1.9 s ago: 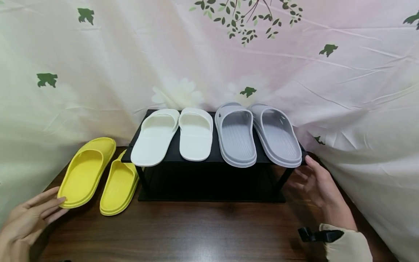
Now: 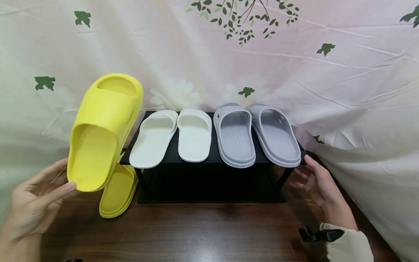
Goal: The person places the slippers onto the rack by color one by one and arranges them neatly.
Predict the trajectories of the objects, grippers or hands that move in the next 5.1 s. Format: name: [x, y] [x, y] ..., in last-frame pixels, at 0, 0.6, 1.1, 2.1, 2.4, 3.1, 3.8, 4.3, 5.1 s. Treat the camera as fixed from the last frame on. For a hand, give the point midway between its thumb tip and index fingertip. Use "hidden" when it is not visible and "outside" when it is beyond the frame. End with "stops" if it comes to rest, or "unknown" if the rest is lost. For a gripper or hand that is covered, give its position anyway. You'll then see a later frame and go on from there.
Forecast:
yellow slipper: [105, 131] [127, 141] [143, 151] [168, 177] [176, 191] [179, 200] [174, 194] [170, 187] [165, 179]
left hand: [67, 174] [84, 179] [98, 185] [119, 197] [125, 203] [131, 208] [133, 205] [138, 201] [144, 194]

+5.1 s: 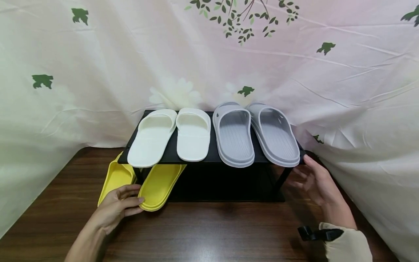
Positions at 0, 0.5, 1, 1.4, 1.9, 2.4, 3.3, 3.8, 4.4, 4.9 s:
left hand: [142, 193] [145, 192] [146, 192] [147, 191] [143, 188] [124, 180] [98, 194] [94, 198] [94, 196] [89, 195]

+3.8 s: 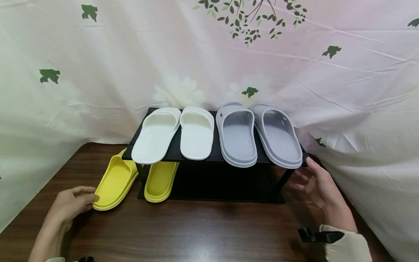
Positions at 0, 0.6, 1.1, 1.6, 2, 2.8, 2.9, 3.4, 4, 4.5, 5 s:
yellow slipper: [118, 179] [117, 178] [115, 176] [111, 167] [107, 160] [104, 144] [103, 142] [103, 133] [110, 131] [127, 138] [149, 149]
left hand: [97, 194] [97, 191] [93, 190] [85, 185] [80, 179] [71, 170] [69, 169] [68, 166] [71, 169] [86, 175] [105, 179]

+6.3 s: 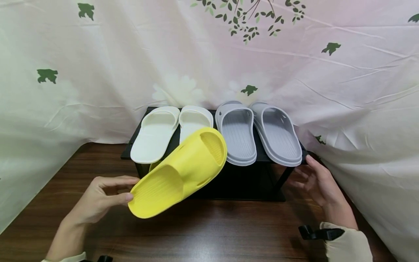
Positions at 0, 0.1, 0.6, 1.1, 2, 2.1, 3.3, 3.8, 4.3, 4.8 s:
yellow slipper: [179, 173] [180, 174] [181, 182] [183, 190] [186, 198] [187, 198] [187, 184] [188, 178] [189, 174] [192, 173]
left hand: [134, 191] [135, 192] [136, 196] [137, 200] [148, 205] [150, 204] [163, 191] [170, 188] [175, 186] [178, 189]

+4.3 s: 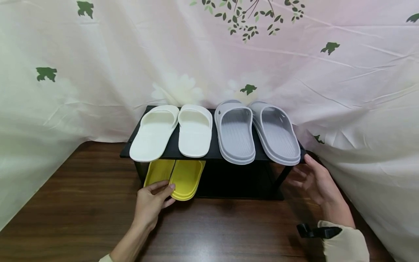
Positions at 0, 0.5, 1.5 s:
left hand: [174, 185] [177, 188] [179, 196]

